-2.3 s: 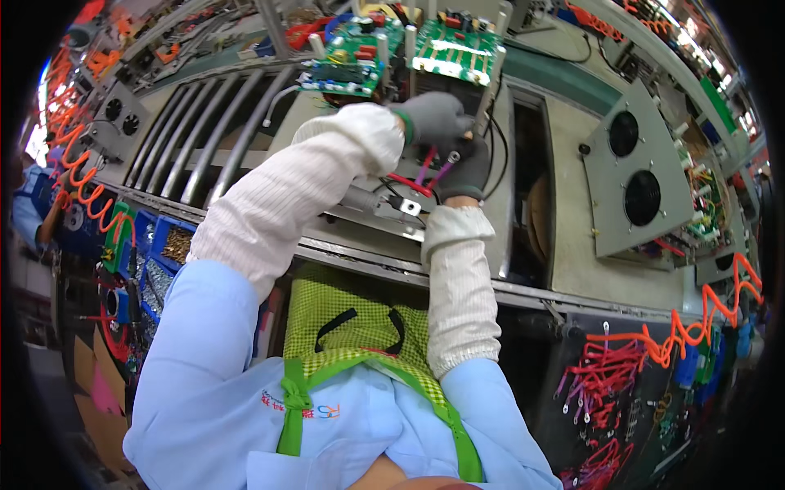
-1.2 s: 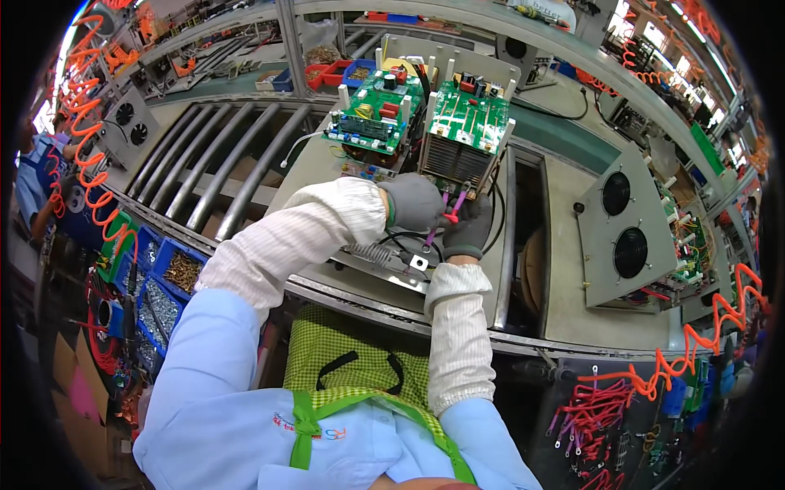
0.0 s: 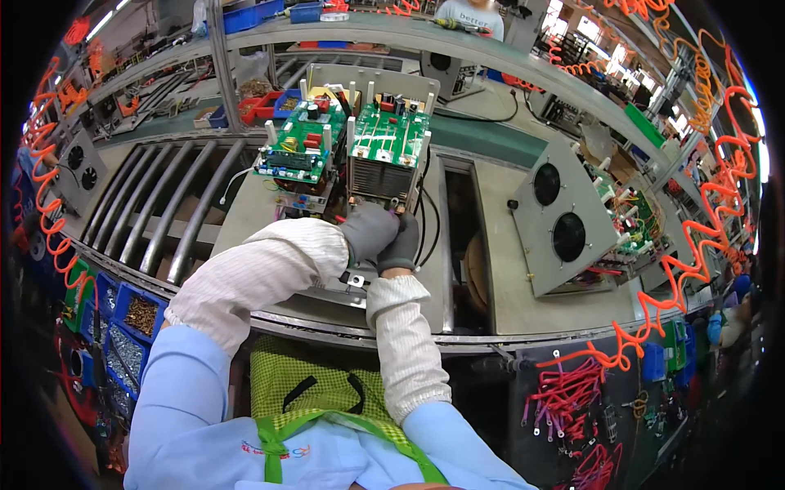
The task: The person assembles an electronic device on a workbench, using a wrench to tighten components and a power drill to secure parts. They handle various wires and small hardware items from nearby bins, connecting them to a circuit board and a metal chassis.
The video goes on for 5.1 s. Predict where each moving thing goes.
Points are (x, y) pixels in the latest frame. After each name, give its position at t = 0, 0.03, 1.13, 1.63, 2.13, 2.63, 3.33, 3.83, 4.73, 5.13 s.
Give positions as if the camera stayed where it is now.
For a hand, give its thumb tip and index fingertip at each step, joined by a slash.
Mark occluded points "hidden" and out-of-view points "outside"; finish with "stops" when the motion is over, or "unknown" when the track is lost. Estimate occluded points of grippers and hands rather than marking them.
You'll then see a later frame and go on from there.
long red cable with purple sleeves: (341, 220) (341, 221) hidden (325, 235) stops
left hand: (379, 233)/(378, 228) (379, 233)/(378, 228) (368, 236)/(367, 231) (420, 306)/(410, 295) (382, 247)/(388, 257) (387, 214)/(394, 217) (392, 217)/(404, 221) (388, 216)/(398, 219) (405, 232)/(409, 226) (404, 224)/(407, 219)
right hand: (401, 212)/(389, 206) (401, 212)/(389, 206) (388, 211)/(384, 204) (390, 217)/(386, 215) (400, 215)/(395, 206) (403, 208)/(398, 216) (401, 245)/(397, 231) (397, 235)/(397, 228) (397, 210)/(399, 205) (403, 208)/(406, 200)

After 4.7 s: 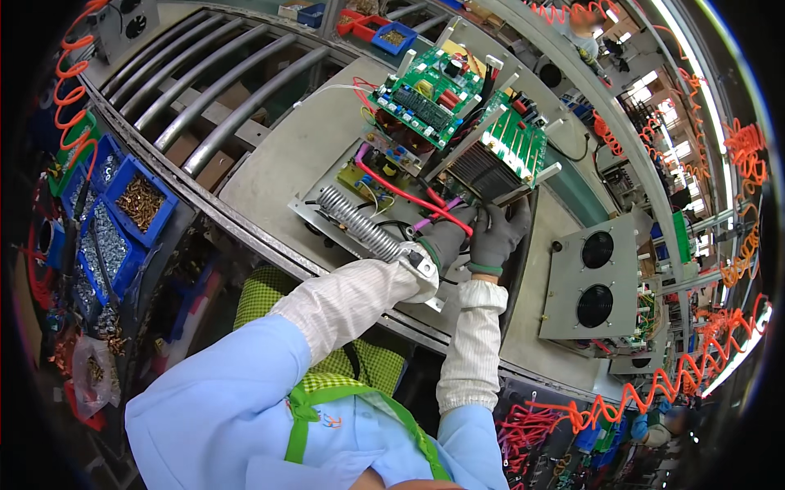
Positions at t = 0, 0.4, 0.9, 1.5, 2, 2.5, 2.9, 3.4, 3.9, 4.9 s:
left hand: (472, 230)/(478, 227) (478, 224)/(482, 219) (468, 214)/(473, 223) (476, 216)/(473, 225) (470, 242)/(474, 228) (472, 226)/(472, 226) (470, 218)/(466, 224) (480, 224)/(480, 230) (477, 224)/(483, 220) (461, 232)/(462, 236)
right hand: (483, 210)/(487, 206) (491, 213)/(497, 206) (464, 238)/(467, 230) (495, 219)/(497, 214) (488, 209)/(495, 203) (485, 212)/(491, 201) (482, 209)/(489, 198) (487, 216)/(493, 202) (483, 209)/(492, 200) (483, 209)/(490, 199)

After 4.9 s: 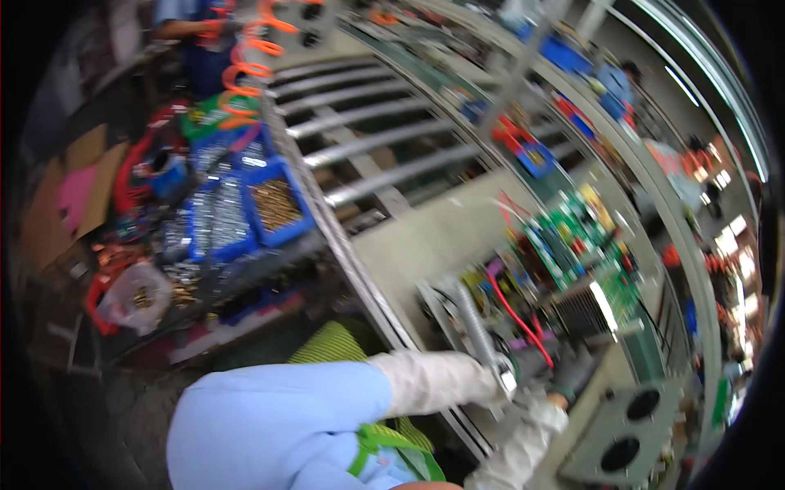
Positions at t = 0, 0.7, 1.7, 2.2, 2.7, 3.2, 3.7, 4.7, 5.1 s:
left hand: (539, 358)/(538, 361) (533, 360)/(532, 364) (536, 366)/(534, 371) (541, 373)/(538, 378) (515, 461)/(504, 465) (186, 234)/(189, 228) (192, 236)/(194, 227) (181, 231)/(185, 224) (181, 232)/(186, 225)
right hand: (564, 344)/(573, 337) (570, 345)/(581, 337) (570, 341)/(581, 339) (571, 340)/(578, 343) (604, 383)/(604, 383) (359, 325)/(357, 318) (289, 223)/(286, 208) (284, 216)/(282, 208) (300, 250)/(299, 242)

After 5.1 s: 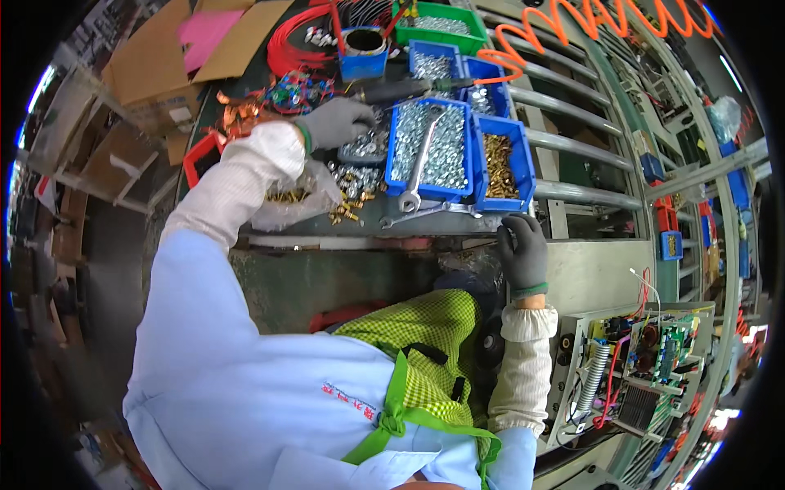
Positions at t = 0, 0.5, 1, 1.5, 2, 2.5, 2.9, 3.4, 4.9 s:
red-handled brush: (336, 22) (336, 22) (334, 18) outside (317, 9) (329, 34) (303, 45) (495, 137) (599, 386)
left hand: (364, 131)/(372, 124) (358, 151)/(360, 140) (333, 40)/(318, 35) outside (341, 32)/(338, 28) (345, 36)/(342, 32) (305, 46)/(303, 39) (452, 122)/(472, 105) (586, 387)/(596, 390)
right hand: (506, 230)/(509, 222) (461, 259)/(464, 250) (467, 320)/(472, 311) (459, 340)/(463, 333) (454, 335)/(459, 330) (450, 336)/(454, 329) (444, 339)/(449, 332) (443, 343)/(447, 337) (532, 424)/(554, 431)

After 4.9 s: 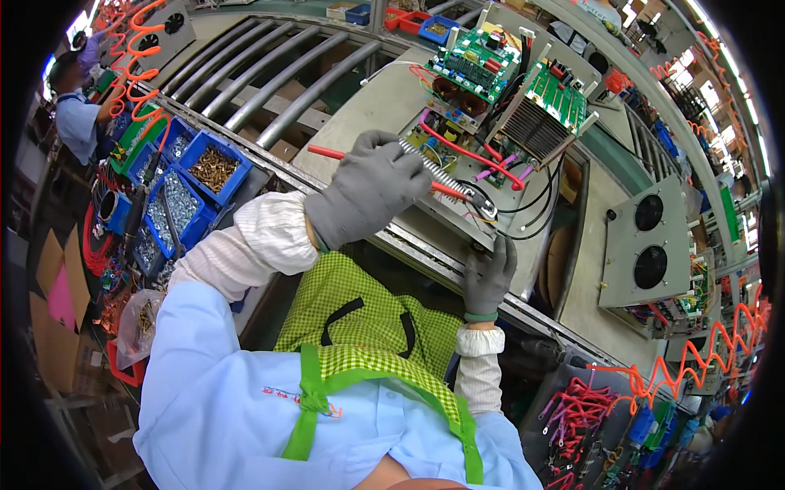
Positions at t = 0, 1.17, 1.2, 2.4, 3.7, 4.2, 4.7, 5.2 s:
red-handled brush: (399, 173) (67, 216) (69, 215) (88, 221) stops
left hand: (406, 187)/(423, 176) (72, 216)/(70, 215) (74, 214)/(71, 214) (165, 194)/(162, 187) (151, 171)/(154, 170) (173, 140)/(175, 139) (171, 131)/(165, 146) (102, 160)/(102, 169)
right hand: (475, 258)/(500, 239) (321, 220)/(317, 196) (298, 220)/(291, 197) (214, 150)/(211, 143) (296, 240)/(290, 227) (297, 247)/(293, 233) (302, 255)/(298, 243) (242, 294)/(227, 283)

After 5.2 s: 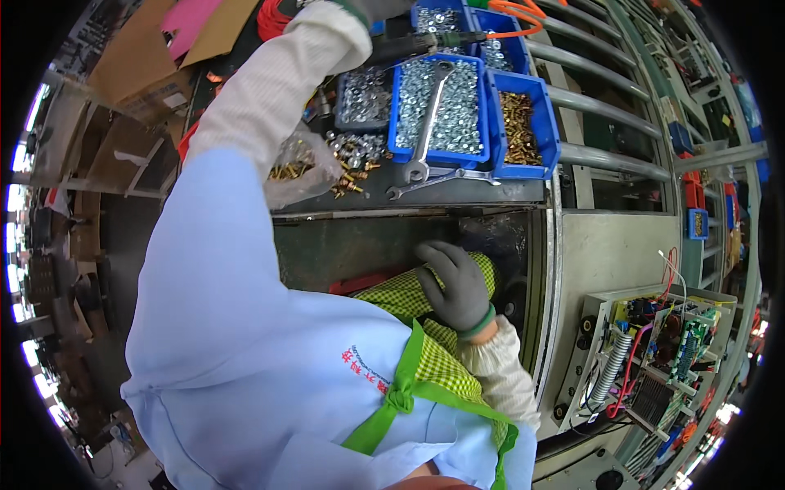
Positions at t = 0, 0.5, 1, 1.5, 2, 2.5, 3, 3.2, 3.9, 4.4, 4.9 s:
blue capacitor assembly with yellow and red wires: hidden hidden hidden (256, 58) (377, 120) (562, 360) (548, 421) (539, 429) hidden hidden hidden
brass bolt: hidden hidden (395, 239) hidden hidden hidden hidden (548, 473) (552, 440) (545, 435) hidden
left hand: outside (209, 75)/(216, 68) (314, 105)/(306, 100) (251, 69)/(255, 64) (365, 110)/(368, 107) (572, 333)/(558, 350) (579, 426)/(563, 420) (569, 432)/(550, 430) (536, 432)/(543, 421) (524, 431)/(526, 418) (588, 389)/(611, 371)
right hand: (426, 272)/(426, 248) (365, 191)/(362, 177) (390, 246)/(391, 237) (432, 265)/(428, 248) (475, 264)/(471, 231) (582, 375)/(587, 365) (539, 467)/(553, 462) (540, 472)/(555, 469) (548, 445)/(556, 439) (542, 446)/(555, 432) (600, 425)/(609, 417)

